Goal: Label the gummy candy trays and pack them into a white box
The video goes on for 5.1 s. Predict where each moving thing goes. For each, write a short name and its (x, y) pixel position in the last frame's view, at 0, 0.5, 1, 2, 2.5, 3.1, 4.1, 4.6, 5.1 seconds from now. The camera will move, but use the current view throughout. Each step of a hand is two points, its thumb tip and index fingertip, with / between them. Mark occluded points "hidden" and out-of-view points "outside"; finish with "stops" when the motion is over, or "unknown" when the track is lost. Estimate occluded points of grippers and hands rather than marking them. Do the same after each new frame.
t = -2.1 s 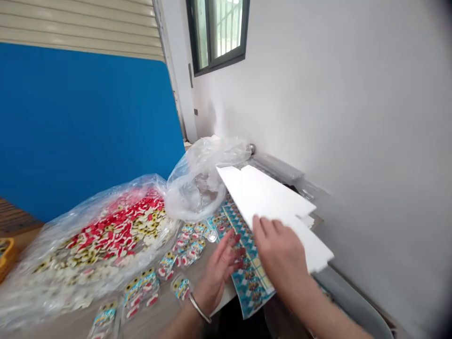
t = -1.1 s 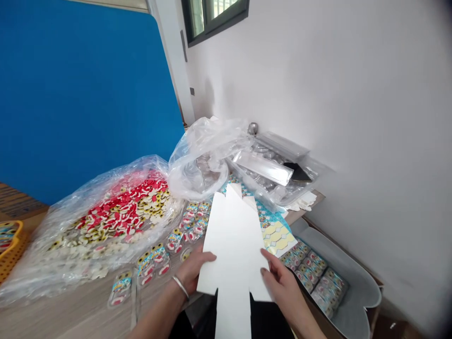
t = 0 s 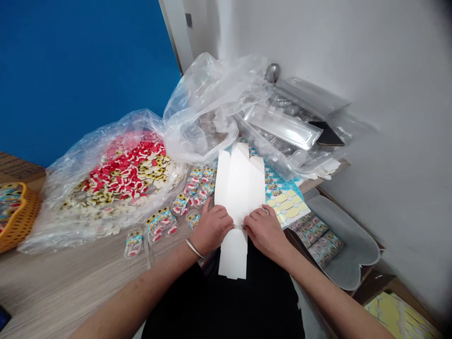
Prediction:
white cardboard box: (239, 193) (240, 190) (240, 188) (241, 189) (240, 184) (242, 188) (239, 187) (222, 223) (257, 240)
left hand: (232, 223)/(229, 227) (238, 222)/(236, 226) (241, 220)/(239, 224) (229, 223)/(235, 224) (229, 220)/(231, 199) (233, 230)/(235, 232) (225, 229)/(231, 220) (185, 266)/(193, 262) (161, 242)/(157, 215)
right hand: (247, 224)/(248, 226) (255, 235)/(242, 216) (253, 230)/(243, 212) (255, 236)/(242, 224) (247, 216)/(245, 227) (246, 225)/(243, 215) (235, 229)/(234, 226) (227, 208)/(208, 178) (248, 198)/(248, 196)

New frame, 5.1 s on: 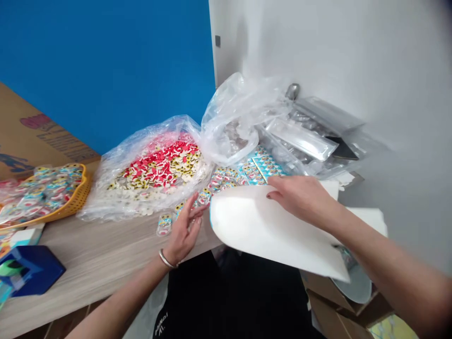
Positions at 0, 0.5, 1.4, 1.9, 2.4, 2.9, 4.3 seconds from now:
white cardboard box: (279, 226) (278, 249) (283, 243) (267, 203) (260, 187) (261, 188) (259, 181)
left hand: (198, 219)/(197, 198) (242, 206)/(244, 196) (255, 194)/(254, 187) (254, 204)/(256, 189) (246, 188)/(244, 180) (251, 211)/(253, 214) (260, 207)/(260, 210)
right hand: (272, 192)/(273, 191) (255, 198)/(248, 179) (256, 186)/(253, 182) (270, 163)/(272, 158) (289, 208)/(284, 197) (271, 215)/(272, 216) (273, 224)/(263, 208)

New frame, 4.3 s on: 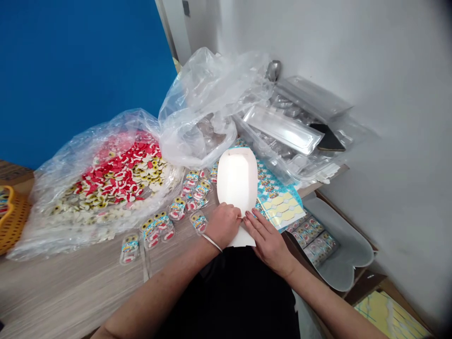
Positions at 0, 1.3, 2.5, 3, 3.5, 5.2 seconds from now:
white cardboard box: (237, 186) (243, 183) (243, 183) (243, 184) (231, 222) (111, 292)
left hand: (239, 218)/(240, 220) (227, 218)/(236, 215) (229, 218)/(233, 218) (230, 227)/(227, 210) (177, 240)/(187, 226) (18, 313)/(18, 311)
right hand: (253, 237)/(242, 221) (253, 220)/(242, 214) (242, 218)/(238, 221) (236, 217)/(238, 218) (187, 271)/(186, 258) (69, 276)/(64, 262)

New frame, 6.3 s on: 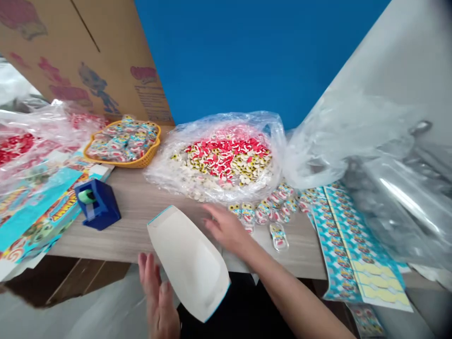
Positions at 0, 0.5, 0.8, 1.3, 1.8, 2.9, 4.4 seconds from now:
white cardboard box: (189, 262) (189, 234) (190, 233) (196, 242) (222, 268) (231, 270) (231, 270)
pair of gummy candy trays: (235, 211) (235, 211) (235, 211) (224, 218) (227, 222) (201, 240) (200, 251)
left hand: (179, 286)/(157, 263) (215, 272)/(223, 256) (220, 271)/(226, 251) (157, 217)/(160, 209) (171, 250)/(176, 243) (179, 242)/(184, 240) (185, 239)/(192, 228)
right hand: (206, 222)/(201, 206) (250, 216)/(242, 210) (239, 233)/(228, 213) (234, 232)/(226, 210) (240, 227)/(234, 207) (214, 235)/(199, 230) (221, 266)/(221, 269)

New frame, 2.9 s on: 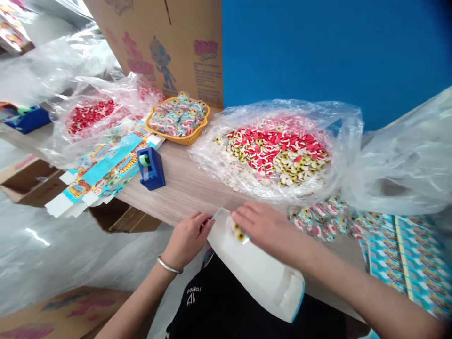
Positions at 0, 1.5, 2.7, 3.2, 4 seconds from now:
white cardboard box: (256, 266) (257, 266) (253, 254) (250, 250) (270, 256)
pair of gummy candy trays: (239, 229) (231, 237) (218, 221) (218, 220) (235, 222)
pair of gummy candy trays: (282, 222) (282, 222) (282, 222) (269, 214) (270, 209)
left hand: (211, 221)/(215, 220) (218, 220)/(225, 213) (216, 224)/(217, 211) (217, 222)/(216, 210) (232, 225)/(232, 214)
right hand: (247, 227)/(233, 217) (246, 258)/(245, 260) (222, 237)/(217, 229) (270, 218)/(269, 210) (277, 206)/(267, 202)

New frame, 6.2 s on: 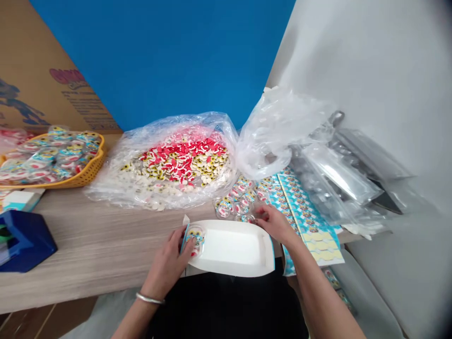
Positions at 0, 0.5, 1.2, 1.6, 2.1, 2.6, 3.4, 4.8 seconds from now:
white cardboard box: (230, 248) (231, 255) (232, 264) (225, 263) (218, 252) (222, 251) (226, 242) (226, 247)
pair of gummy candy trays: (193, 239) (193, 242) hidden hidden (180, 244) (186, 243) hidden (187, 242)
pair of gummy candy trays: (196, 241) (197, 243) hidden hidden (182, 245) (188, 245) stops
gummy candy tray: (256, 218) (247, 223) (195, 244) (186, 245) (183, 245) (190, 244) stops
gummy candy tray: hidden hidden hidden (248, 199) (248, 199) (246, 203) (204, 235) (200, 242)
left hand: (192, 238)/(189, 226) (193, 241)/(191, 217) (195, 238)/(198, 222) (186, 241)/(186, 224) (183, 236)/(181, 221) (189, 234)/(187, 220) (191, 237)/(186, 222) (191, 237)/(190, 223)
right hand: (256, 220)/(255, 216) (256, 224)/(258, 224) (194, 258)/(202, 255) (196, 248)/(193, 238) (231, 223)/(223, 217) (250, 208)/(247, 198) (207, 243)/(216, 234) (223, 210)/(213, 216)

